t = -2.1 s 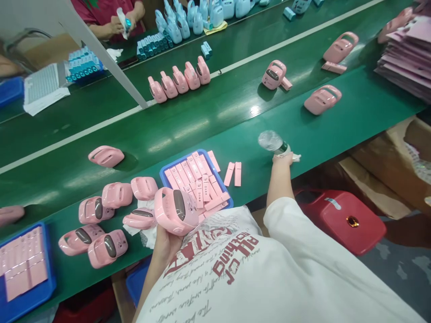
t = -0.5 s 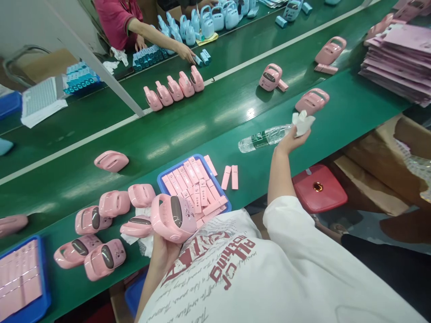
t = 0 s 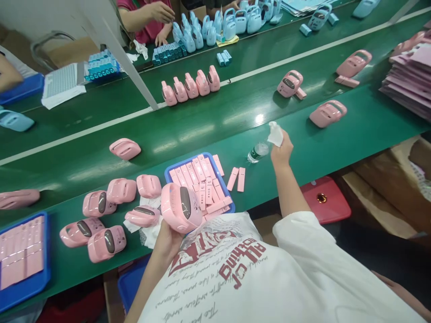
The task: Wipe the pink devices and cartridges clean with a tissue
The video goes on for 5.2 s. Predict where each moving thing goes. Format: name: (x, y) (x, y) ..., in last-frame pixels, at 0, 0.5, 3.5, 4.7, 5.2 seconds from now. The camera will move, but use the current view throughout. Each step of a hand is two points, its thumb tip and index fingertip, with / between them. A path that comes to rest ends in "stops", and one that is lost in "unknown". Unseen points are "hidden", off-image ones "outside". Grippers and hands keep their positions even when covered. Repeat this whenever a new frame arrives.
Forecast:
pink handled device with dark window: (181, 208) (194, 195) (184, 181) (193, 185) (183, 197)
white tissue: (275, 134) (243, 151) (202, 193) (315, 121) (262, 118)
pink handled device with dark window: (328, 113) (328, 113) (328, 113) (316, 108) (258, 109)
left hand: (177, 203)/(181, 196) (187, 196)/(190, 186) (187, 181)/(200, 174) (193, 183)/(188, 177) (180, 195)/(177, 190)
right hand: (276, 138)/(278, 130) (255, 146)/(246, 140) (209, 210)/(196, 198) (305, 103)/(325, 95) unknown

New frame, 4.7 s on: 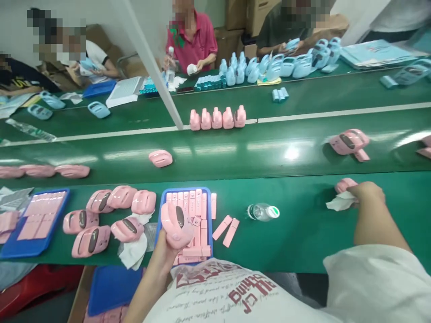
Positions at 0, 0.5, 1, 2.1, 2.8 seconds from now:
pink handled device with dark window: (176, 224) (164, 230) (141, 244) (163, 231) (158, 230)
white tissue: (341, 201) (276, 173) (229, 153) (224, 215) (218, 158)
pink handled device with dark window: (346, 187) (270, 165) (215, 149) (222, 148) (222, 148)
pink rectangular cartridge: (213, 205) (213, 205) (213, 205) (217, 210) (213, 153)
left hand: (175, 224)/(176, 213) (161, 229)/(164, 219) (142, 237)/(146, 228) (158, 230)/(164, 223) (151, 229)/(158, 222)

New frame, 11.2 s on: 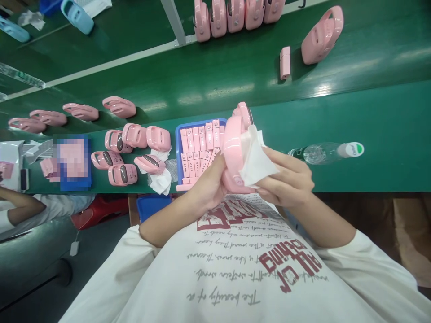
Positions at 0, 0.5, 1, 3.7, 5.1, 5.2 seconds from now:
pink handled device with dark window: (237, 155) (244, 157) (245, 158) (233, 159) (206, 118) (210, 105)
white tissue: (256, 158) (257, 136) (256, 139) hidden (255, 175) (256, 172)
left hand: (235, 147)/(247, 147) (238, 150)/(250, 151) (239, 149)/(251, 151) (234, 174)/(218, 134) (215, 125)/(216, 119) (217, 110)/(218, 104)
right hand: (259, 184)/(246, 177) (274, 168)/(256, 154) (270, 168)/(251, 158) (254, 151)/(236, 148) (247, 158)/(255, 161) (249, 157)/(253, 161)

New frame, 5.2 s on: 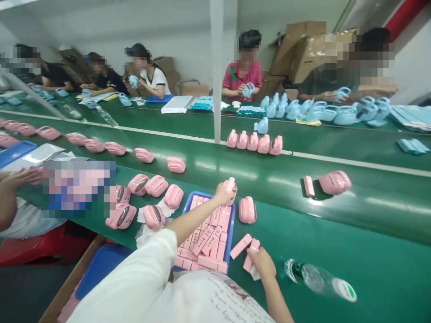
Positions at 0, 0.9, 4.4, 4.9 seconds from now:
pink handled device with dark window: (230, 188) (264, 181) stops
white tissue: (255, 272) hidden hidden (364, 277)
clear plastic bottle with green label: (318, 279) hidden hidden (331, 268)
pink rectangular cartridge: (251, 254) hidden (275, 184) (275, 184)
pink handled device with dark window: hidden hidden (133, 219) (136, 229)
left hand: (234, 195)/(236, 191) (224, 191)/(221, 181) (144, 209)/(137, 202) (254, 224)/(244, 204)

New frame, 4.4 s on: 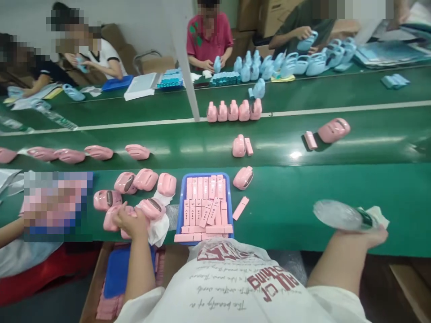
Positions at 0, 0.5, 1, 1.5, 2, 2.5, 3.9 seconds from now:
white tissue: hidden (338, 201) (313, 198) (268, 194) (283, 196) (305, 206) (261, 216)
pink handled device with dark window: (243, 178) (243, 177) (251, 171) (258, 178) (256, 186) (263, 198) hidden
pink handled device with dark window: (130, 218) (137, 225) stops
left hand: (139, 206)/(129, 201) (248, 189)/(236, 174) (254, 186)/(243, 169) (265, 207)/(249, 176) (260, 211)/(244, 179) (263, 225)/(256, 187) unknown

